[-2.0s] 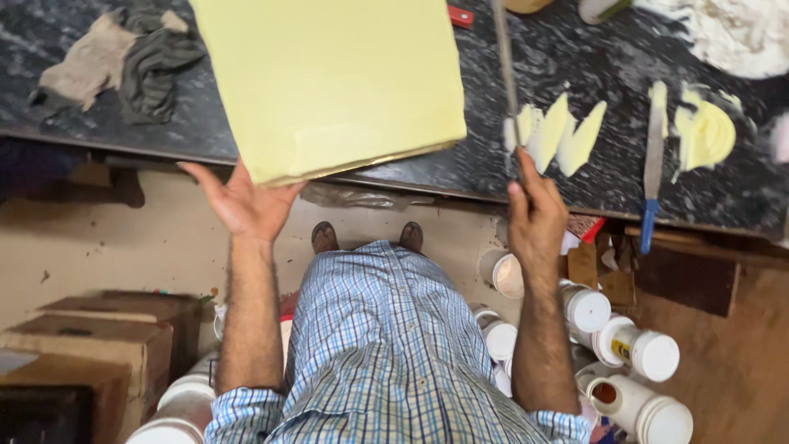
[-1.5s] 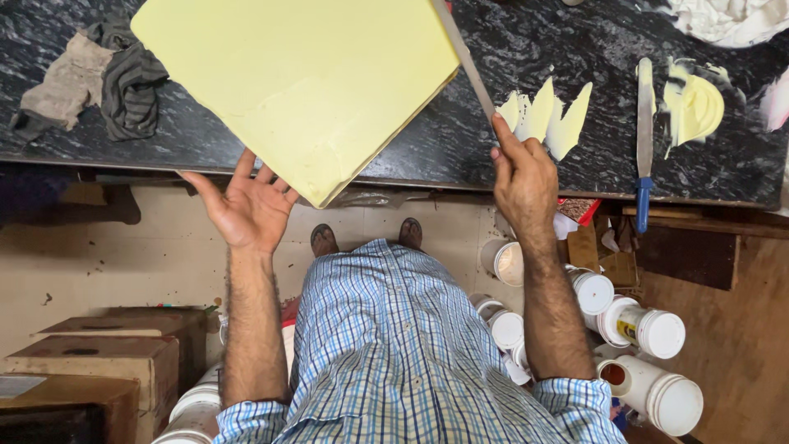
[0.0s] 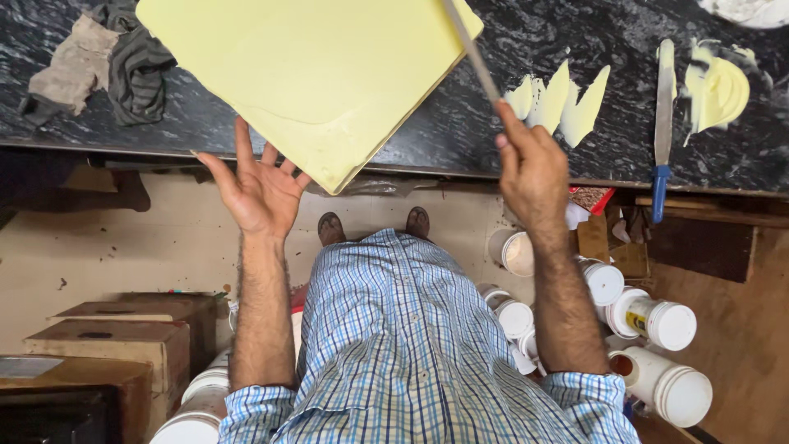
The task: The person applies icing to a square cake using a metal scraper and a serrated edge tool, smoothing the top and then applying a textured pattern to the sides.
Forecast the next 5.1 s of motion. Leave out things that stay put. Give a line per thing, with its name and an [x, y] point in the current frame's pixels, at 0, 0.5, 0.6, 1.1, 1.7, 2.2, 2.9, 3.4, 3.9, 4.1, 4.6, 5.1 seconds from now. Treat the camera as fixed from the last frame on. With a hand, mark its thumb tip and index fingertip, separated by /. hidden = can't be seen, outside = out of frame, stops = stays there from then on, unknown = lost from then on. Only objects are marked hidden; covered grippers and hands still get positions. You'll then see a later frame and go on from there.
square yellow iced cake on gold board: [314, 55] [327, 75] [329, 78] [324, 77] [317, 66] [312, 74] [298, 57] [300, 24] [312, 2] [322, 3] outside [353, 3]
long black-handled icing knife: [478, 64] [433, 98] [410, 110] [330, 166] [492, 84] [443, 99] [351, 183] [590, 148] [475, 153] [577, 117] [535, 150] [566, 119]
left hand: [197, 164]/[243, 118] [200, 162]/[242, 114] [201, 162]/[243, 113] [228, 172]/[273, 128] [209, 176]/[274, 129] [221, 173]/[284, 131] [203, 170]/[262, 122] [196, 135]/[235, 83] [218, 120]/[239, 65] [224, 111]/[250, 62] [229, 94]/[269, 53] [246, 86]/[276, 56]
right hand: [499, 138]/[500, 103] [472, 167]/[463, 132] [455, 179]/[443, 143] [409, 222]/[392, 188] [509, 164]/[516, 129] [473, 174]/[470, 137] [435, 242]/[422, 226] [574, 180]/[595, 164] [483, 197]/[489, 167] [556, 183]/[569, 157] [526, 193]/[534, 171] [549, 166]/[565, 147]

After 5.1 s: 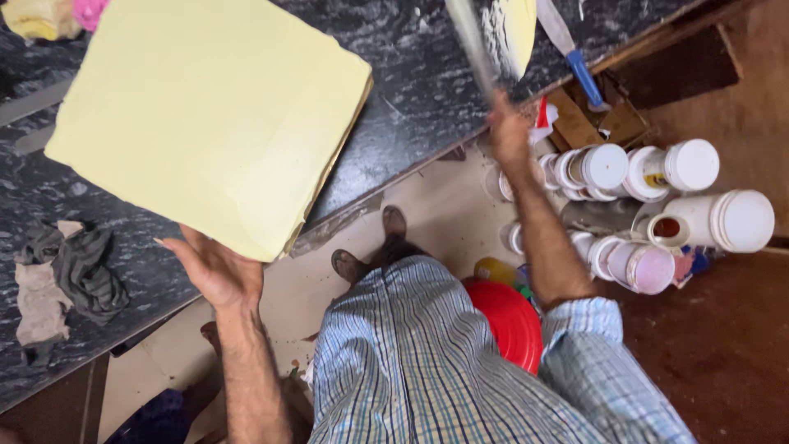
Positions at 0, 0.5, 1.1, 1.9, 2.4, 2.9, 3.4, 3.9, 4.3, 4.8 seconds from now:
square yellow iced cake on gold board: [212, 113] [202, 108] [293, 102] [362, 95] [380, 113] [396, 129] [321, 128] [347, 107] [333, 98] [358, 119]
long black-handled icing knife: [478, 62] [485, 76] [535, 259] [320, 145] [384, 198] [534, 120] [518, 65] [475, 59] [328, 184] [422, 211]
left hand: [164, 243]/[186, 190] [168, 245]/[184, 194] [207, 220]/[232, 179] [215, 113]/[267, 84] unknown
right hand: [490, 112]/[494, 87] [491, 155]/[491, 121] [523, 184]/[536, 148] [370, 197]/[328, 167] [447, 259]/[405, 225] [550, 247]/[547, 210] [528, 140]/[526, 100] [531, 147]/[519, 118] [396, 185]/[351, 192] [491, 210]/[447, 213]

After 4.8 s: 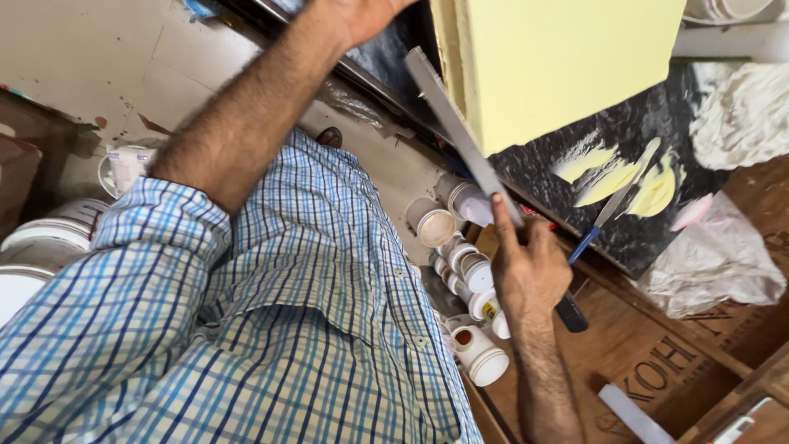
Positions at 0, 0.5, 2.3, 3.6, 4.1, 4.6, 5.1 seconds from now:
square yellow iced cake on gold board: [558, 59] [555, 101] [559, 97] [554, 22] [551, 54] [557, 83] [609, 25]
long black-handled icing knife: [481, 170] [610, 204] [568, 181] [512, 85] [490, 185] [637, 195] [503, 156]
right hand: [518, 229]/[505, 196] [553, 233]/[573, 221] [530, 254]/[548, 231] [539, 159]/[533, 120] [526, 240]/[509, 198] [561, 250]/[594, 233] [454, 205]/[482, 184]

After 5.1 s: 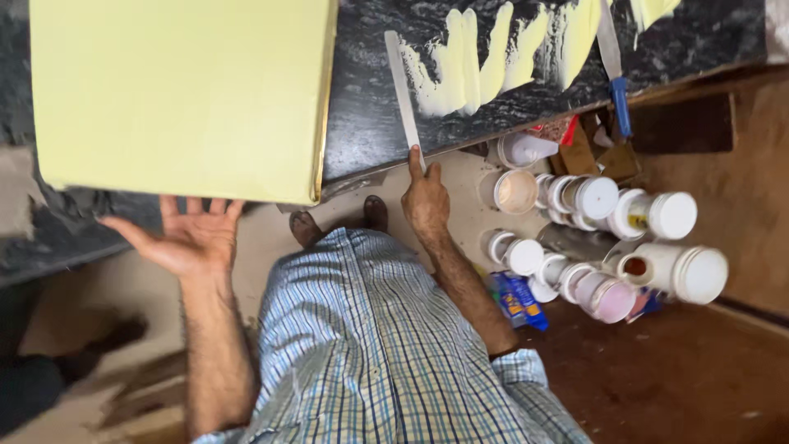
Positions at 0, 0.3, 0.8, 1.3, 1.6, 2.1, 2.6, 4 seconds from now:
square yellow iced cake on gold board: [182, 80] [146, 52] [147, 77] [218, 72] stops
long black-handled icing knife: [407, 113] [358, 66] [319, 87] stops
blue-handled palette knife: [610, 55] [610, 55] outside outside [569, 17] outside [627, 11] [509, 57]
left hand: [111, 228]/[171, 169] [135, 217]/[181, 168] [218, 180]/[212, 170] [253, 134]/[245, 144] [251, 134]/[243, 142] [246, 137]/[242, 146] [239, 118]/[232, 129] [236, 142]/[228, 153]
right hand: [420, 184]/[421, 147] [363, 134]/[366, 99] [552, 97]/[565, 59] [583, 72]/[592, 41] [548, 110]/[551, 85] [623, 62]/[622, 55] [600, 85]/[615, 62] [527, 126]/[526, 121]

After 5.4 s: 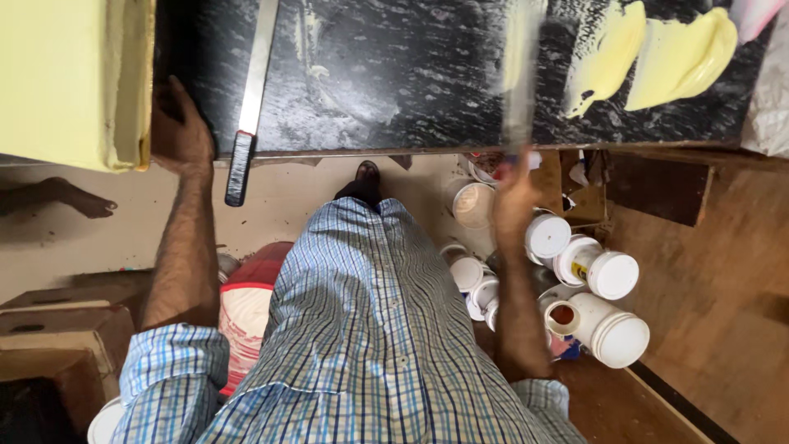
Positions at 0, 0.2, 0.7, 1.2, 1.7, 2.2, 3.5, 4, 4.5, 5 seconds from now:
square yellow iced cake on gold board: [68, 76] [68, 76] [68, 76] [68, 76] [68, 76] [68, 76] outside [43, 70] [13, 78] outside
long black-handled icing knife: [254, 86] [254, 86] [254, 86] [254, 86] [254, 86] [254, 86] [284, 93] [368, 135] [345, 95] [325, 120]
blue-handled palette knife: [520, 92] [406, 111] [453, 52] [510, 135] [418, 116] hidden hidden [586, 89] stops
left hand: [173, 79]/[170, 93] [182, 84]/[179, 98] [186, 100]/[164, 91] [193, 106]/[162, 103] [187, 101]/[160, 98] [197, 126]/[175, 118] [229, 141]/[221, 125] [217, 164]/[212, 150] [214, 160]/[197, 148] [215, 160]/[193, 148]
right hand: [500, 167]/[521, 145] [442, 181]/[457, 154] [444, 125]/[462, 95] [499, 206]/[504, 185] [422, 196]/[423, 173] [447, 139]/[465, 120] [290, 170]/[318, 132] [384, 218]/[399, 190] [363, 163]/[365, 164] [349, 202]/[358, 196]

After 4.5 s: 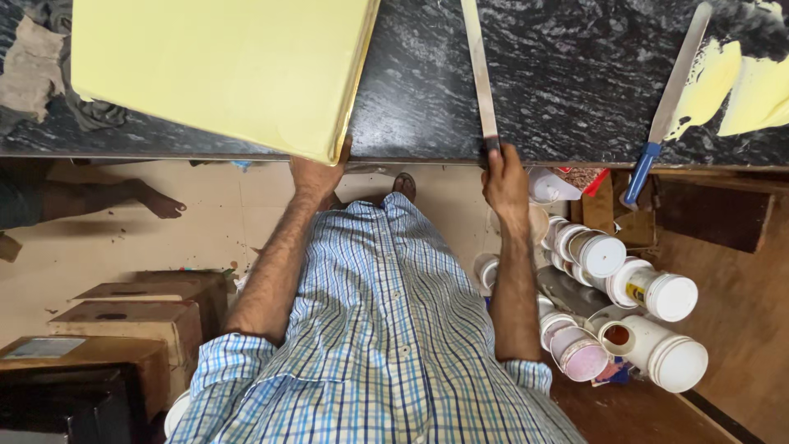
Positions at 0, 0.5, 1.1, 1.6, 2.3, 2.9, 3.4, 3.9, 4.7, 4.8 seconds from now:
square yellow iced cake on gold board: [224, 52] [211, 51] [229, 16] [238, 10] outside outside outside outside outside outside
long black-handled icing knife: [482, 86] [456, 110] [640, 120] [643, 99] [662, 29] stops
left hand: [350, 142]/[332, 130] [348, 143]/[325, 130] [352, 149]/[334, 131] [300, 146]/[294, 134] [245, 143]/[246, 98] [226, 145]/[226, 120] [227, 133]/[222, 100] [211, 138]/[205, 100] [222, 140]/[219, 103] [223, 139]/[220, 103]
right hand: [493, 151]/[490, 153] [473, 187]/[477, 183] [605, 177]/[626, 156] [588, 177]/[612, 140] [446, 29]/outside outside unknown

